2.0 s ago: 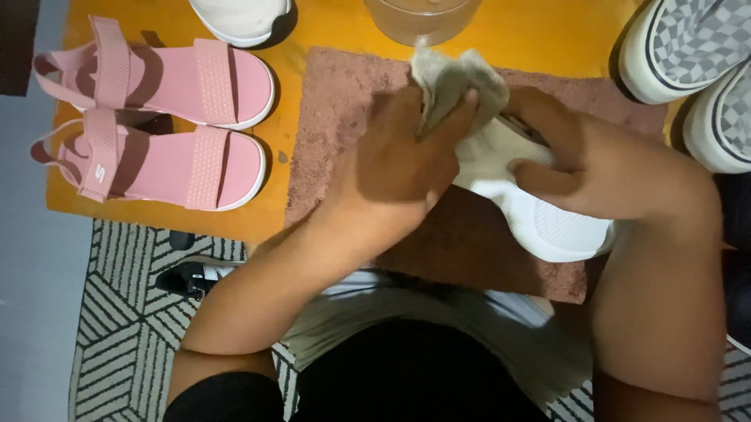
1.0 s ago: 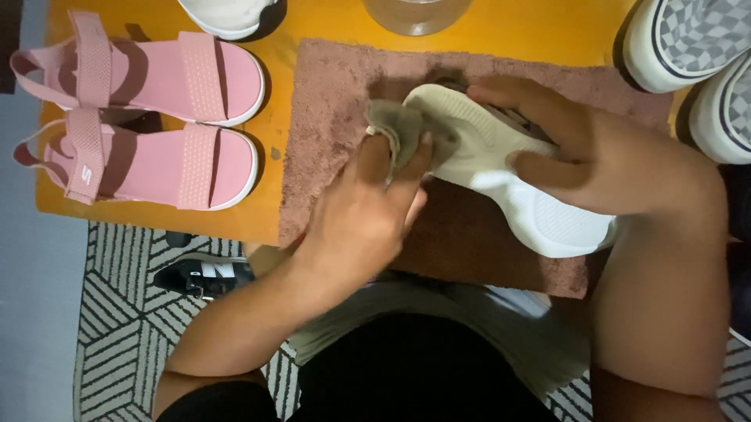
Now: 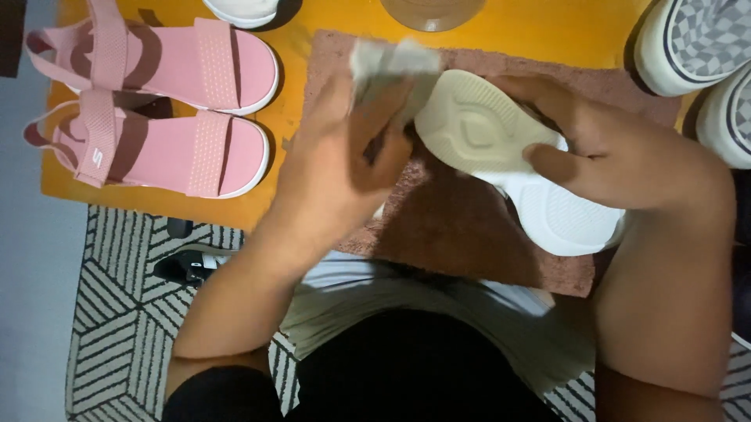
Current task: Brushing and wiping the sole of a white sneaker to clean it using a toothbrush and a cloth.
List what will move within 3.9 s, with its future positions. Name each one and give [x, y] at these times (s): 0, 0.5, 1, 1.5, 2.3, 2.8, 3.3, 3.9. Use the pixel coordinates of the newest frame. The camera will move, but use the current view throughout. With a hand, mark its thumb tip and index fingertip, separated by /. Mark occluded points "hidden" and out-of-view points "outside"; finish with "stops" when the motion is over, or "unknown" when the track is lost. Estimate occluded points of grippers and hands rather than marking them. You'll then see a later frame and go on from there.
grey cleaning cloth: [394, 75] [389, 122] [412, 68] [462, 46] [449, 82] [409, 87] [388, 124] [415, 76]
left hand: [395, 129]/[403, 85] [388, 170]/[404, 132] [409, 120]/[429, 97] [477, 62]/[478, 116] [459, 108]/[456, 147] [410, 154]/[397, 106] [383, 168]/[410, 106] [422, 128]/[416, 86]
right hand: [525, 151]/[488, 88] [527, 148]/[495, 74] [536, 143]/[496, 68] [530, 142]/[491, 71] [527, 148]/[497, 78] [532, 150]/[493, 82] stops

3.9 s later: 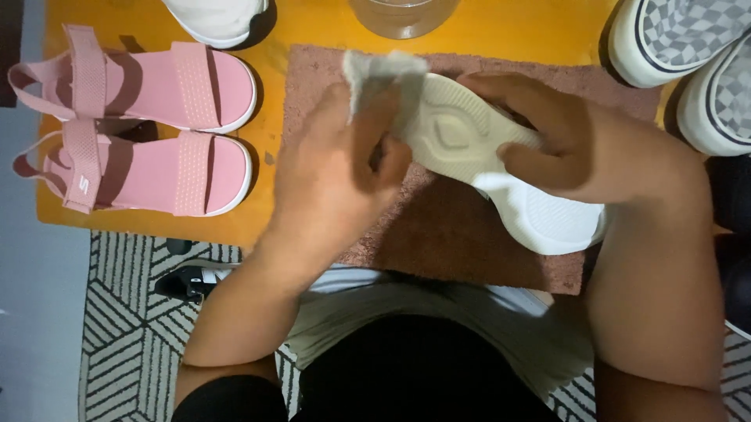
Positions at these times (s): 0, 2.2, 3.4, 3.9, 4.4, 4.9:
grey cleaning cloth: [385, 84] [305, 113] stops
red toothbrush: hidden [293, 243] [324, 13] outside outside [322, 16]
left hand: [394, 136]/[386, 95] outside [281, 45]/[284, 30] unknown
right hand: [499, 150]/[459, 86] [509, 144]/[474, 75] [499, 144]/[474, 74] [505, 142]/[478, 83] [501, 146]/[479, 81] [497, 148]/[467, 88]

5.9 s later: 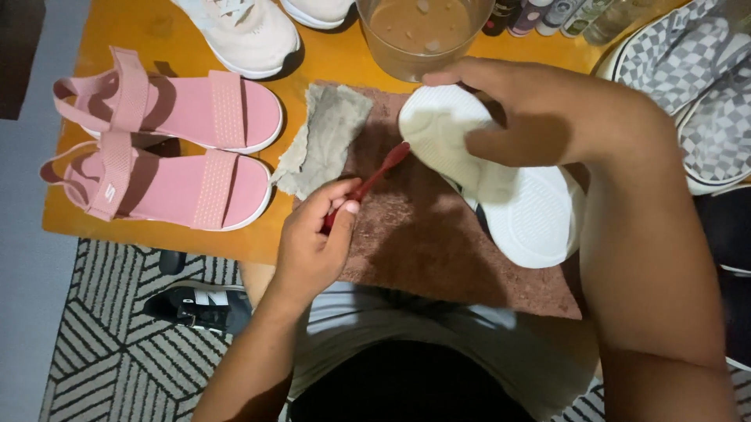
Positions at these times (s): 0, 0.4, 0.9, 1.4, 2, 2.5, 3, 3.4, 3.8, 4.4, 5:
red toothbrush: [367, 184] [383, 183] [410, 204] [413, 204] [419, 204] [411, 196] [420, 193] [436, 205] [418, 193] [421, 193] [423, 198]
left hand: [352, 204]/[358, 184] [360, 207]/[367, 184] [380, 224]/[390, 209] [383, 233]/[397, 216] [385, 229]/[398, 213] [384, 230]/[397, 210] [390, 223]/[404, 207] [393, 230]/[411, 212] [387, 220]/[403, 203] [391, 227]/[406, 207] [391, 225]/[404, 208]
right hand: [474, 137]/[419, 87] [463, 123]/[439, 84] [459, 130]/[426, 84] [453, 137]/[423, 97] [451, 142]/[419, 104] [447, 143]/[419, 103] stops

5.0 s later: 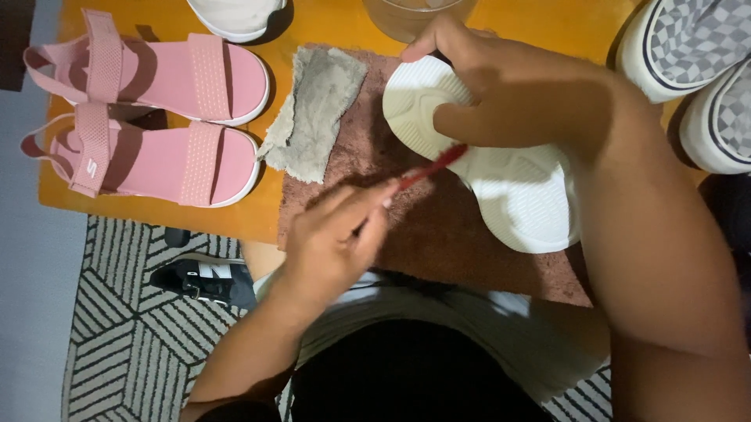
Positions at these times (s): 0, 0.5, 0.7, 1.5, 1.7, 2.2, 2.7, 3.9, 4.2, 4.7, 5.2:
red toothbrush: [414, 178] [407, 172] [412, 179] [425, 192] [423, 191] [402, 185] [409, 195] [398, 185] [398, 186] [418, 200] [402, 185]
left hand: [381, 207]/[394, 189] [373, 205]/[388, 189] [373, 204]/[389, 186] [380, 218]/[397, 199] [384, 218]/[397, 201] [369, 216]/[386, 198] [376, 216]/[387, 201] [365, 210]/[379, 194] [364, 211]/[378, 195] [377, 221]/[388, 205] [368, 214]/[381, 197]

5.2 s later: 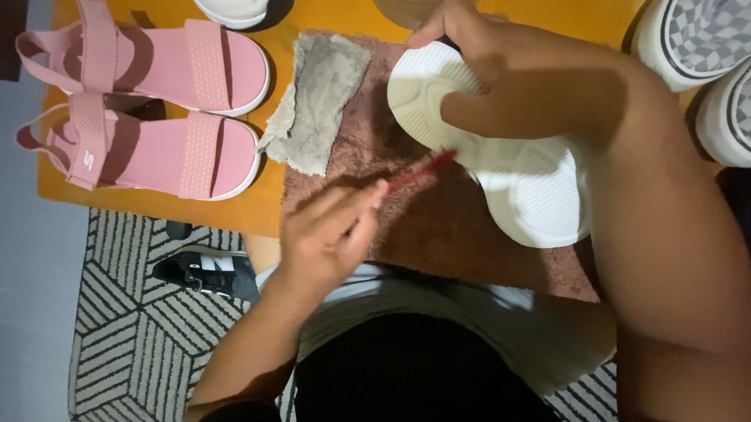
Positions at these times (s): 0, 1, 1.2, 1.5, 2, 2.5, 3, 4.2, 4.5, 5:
red toothbrush: [405, 179] [416, 189] [399, 172] [396, 172] [386, 167] [404, 179] [410, 175] [413, 180] [409, 184] [404, 168]
left hand: [370, 208]/[383, 192] [374, 210]/[388, 195] [366, 200]/[380, 187] [365, 200]/[377, 186] [357, 196]/[366, 178] [368, 202]/[381, 190] [371, 199]/[386, 182] [372, 200]/[388, 184] [370, 205]/[383, 187] [370, 199]/[386, 186]
right hand: [451, 105]/[421, 61] [453, 103]/[419, 58] [454, 105]/[422, 59] [453, 106]/[418, 55] [453, 103]/[417, 50] [451, 106]/[420, 56] [454, 106]/[419, 58] [451, 107]/[414, 49] stops

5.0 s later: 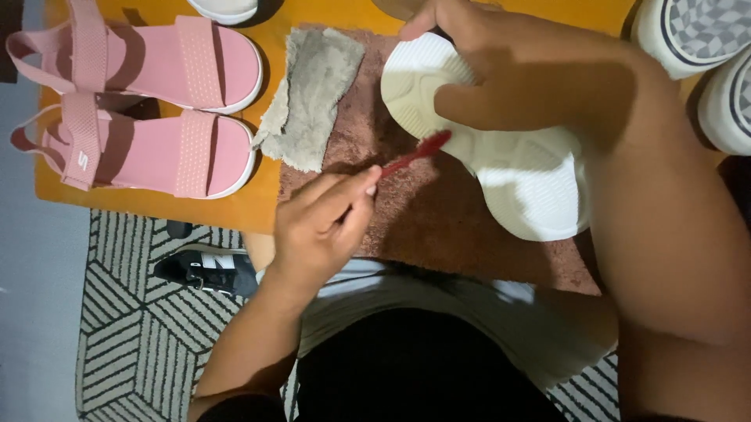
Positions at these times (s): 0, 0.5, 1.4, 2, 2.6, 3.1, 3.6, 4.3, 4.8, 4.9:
red toothbrush: [399, 163] [409, 162] [407, 161] [403, 159] [407, 161] [405, 166] [420, 178] [404, 167] [415, 178] [398, 164]
right hand: [447, 98]/[410, 41] [448, 98]/[412, 48] [452, 95]/[413, 26] [446, 104]/[410, 43] [444, 102]/[419, 49] [444, 103]/[413, 50] [442, 102]/[418, 49] [441, 100]/[418, 36] [435, 100]/[418, 34] [437, 96]/[413, 29]

